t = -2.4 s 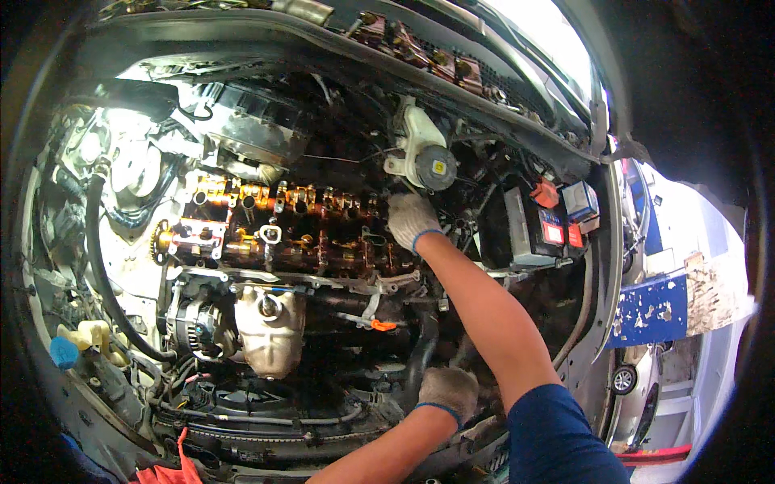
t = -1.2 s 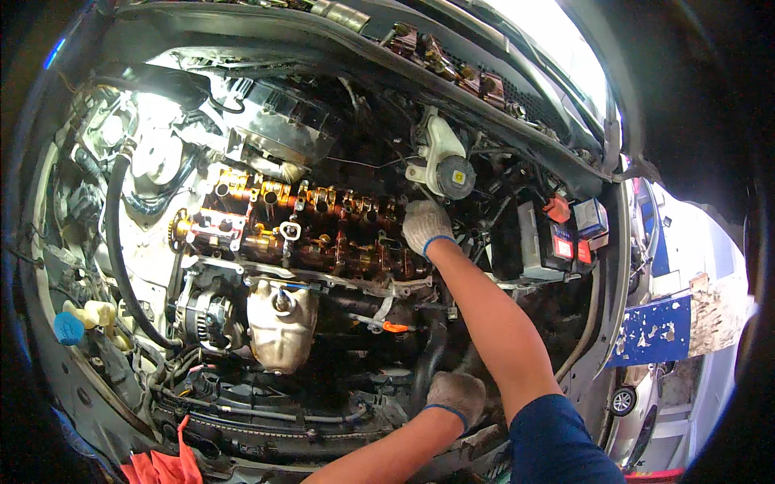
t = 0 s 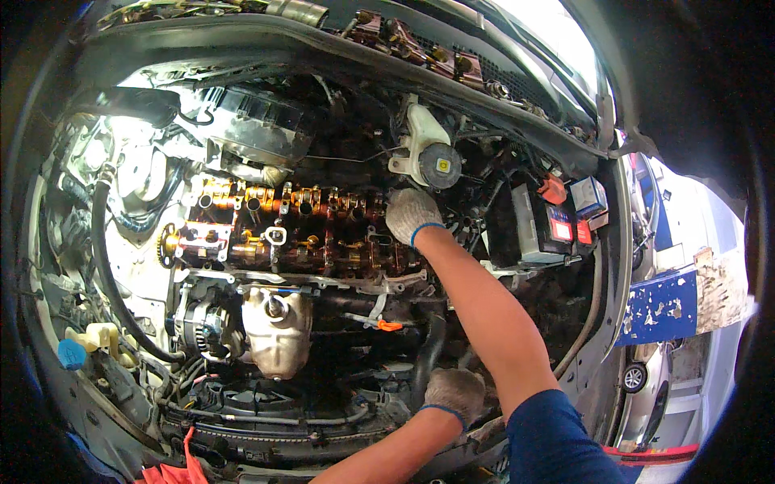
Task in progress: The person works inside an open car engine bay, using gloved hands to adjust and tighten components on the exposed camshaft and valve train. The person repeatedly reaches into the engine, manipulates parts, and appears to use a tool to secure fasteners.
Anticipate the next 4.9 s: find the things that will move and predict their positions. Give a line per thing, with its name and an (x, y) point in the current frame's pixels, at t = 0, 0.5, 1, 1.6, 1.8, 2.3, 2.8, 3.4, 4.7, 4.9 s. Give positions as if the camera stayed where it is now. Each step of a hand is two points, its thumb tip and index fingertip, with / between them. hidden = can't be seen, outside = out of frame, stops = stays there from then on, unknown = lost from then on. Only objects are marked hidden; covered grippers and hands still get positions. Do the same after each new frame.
right hand: (392, 207)/(397, 207) (393, 210)/(398, 208) (403, 207)/(410, 210) (403, 201)/(409, 199) (405, 200)/(408, 197) (404, 201)/(413, 200) (411, 195)/(414, 194) (410, 209)/(412, 203) (416, 206)/(419, 202) (416, 202)/(417, 200)

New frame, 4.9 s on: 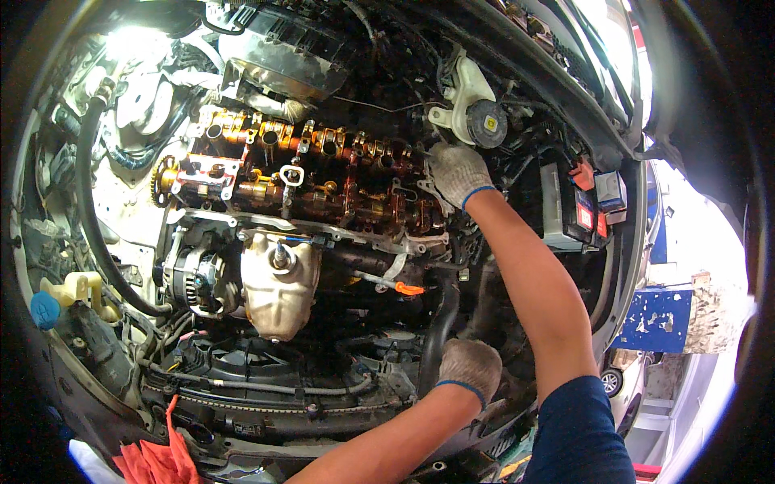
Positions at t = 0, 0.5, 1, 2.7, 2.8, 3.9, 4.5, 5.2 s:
right hand: (441, 163)/(442, 161) (443, 152)/(442, 151) (434, 161)/(438, 161) (443, 151)/(440, 147) (442, 154)/(439, 150) (431, 164)/(435, 165) (427, 180)/(435, 166) (429, 179)/(432, 166)

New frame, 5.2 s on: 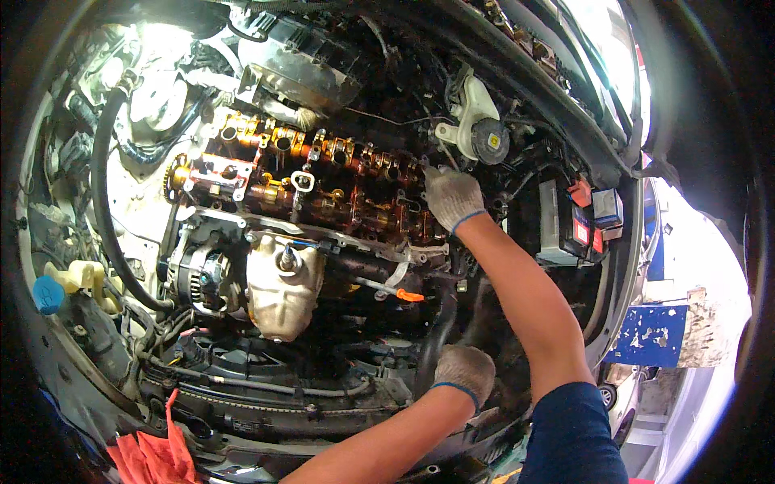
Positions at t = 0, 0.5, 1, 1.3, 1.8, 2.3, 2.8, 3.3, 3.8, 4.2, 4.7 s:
small flat metal scraper blade: (425, 166) (425, 164) (427, 165) (427, 166) (427, 168) (426, 167) (428, 170) (428, 167) (426, 166) (447, 170) (493, 267)
left hand: (475, 375)/(470, 375) (476, 374)/(471, 373) (473, 371)/(467, 373) (475, 374)/(470, 375) (479, 372)/(472, 372) (478, 373)/(472, 372) (478, 374)/(473, 372) (478, 370)/(472, 371) (474, 371)/(469, 367) (473, 372)/(467, 372) (492, 357)/(481, 354)
right hand: (432, 192)/(435, 179) (434, 188)/(434, 176) (434, 182)/(438, 174) (436, 175)/(440, 175) (433, 190)/(438, 181) (436, 192)/(438, 184) (439, 192)/(437, 180) (437, 193)/(439, 186) (429, 188)/(434, 177) (454, 179)/(454, 172) (504, 274)/(496, 264)

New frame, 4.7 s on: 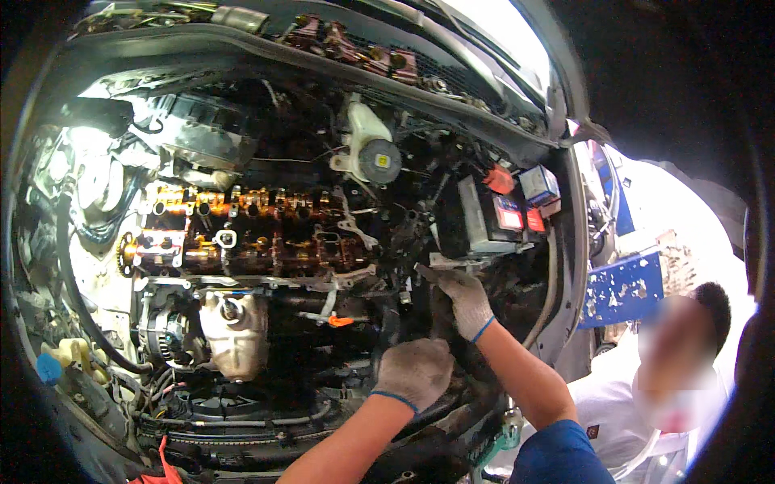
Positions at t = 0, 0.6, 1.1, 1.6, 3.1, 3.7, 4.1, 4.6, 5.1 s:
small flat metal scraper blade: (427, 273) (424, 323) (432, 247) (338, 192) hidden hidden hidden (345, 192) (351, 211)
left hand: (441, 360)/(432, 359) (443, 321)/(429, 314) (447, 362)/(434, 364) (441, 378)/(432, 379) (441, 372)/(440, 372) (440, 372)/(441, 374) (440, 374)/(439, 374) (442, 372)/(439, 372) (441, 374)/(437, 378)
right hand: (439, 278)/(432, 270) (454, 314)/(431, 311) (444, 253)/(434, 242) (345, 204)/(349, 203) (355, 204)/(361, 207) (357, 208)/(360, 209) (354, 202)/(360, 204) (353, 198)/(359, 201) (362, 227)/(364, 221)

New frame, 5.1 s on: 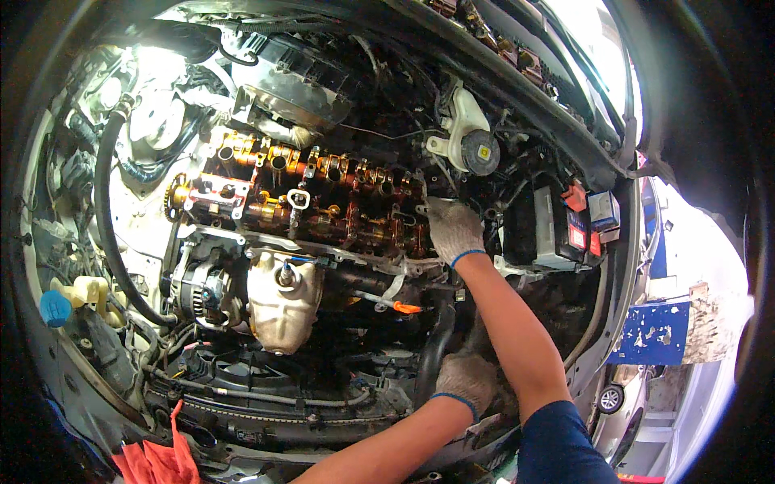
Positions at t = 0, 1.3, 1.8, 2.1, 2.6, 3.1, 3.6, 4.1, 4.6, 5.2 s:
small flat metal scraper blade: (425, 197) (431, 201) (431, 205) (429, 203) (438, 214) (429, 215) (428, 216) (431, 217) (433, 218) (442, 225)
right hand: (435, 215)/(436, 210) (433, 206)/(435, 204) (436, 209)/(436, 208) (433, 209)/(435, 205) (446, 225)/(444, 214) (437, 233)/(430, 219) (439, 232)/(430, 217) (437, 228)/(430, 217) (442, 232)/(440, 223) (454, 238)/(448, 228)

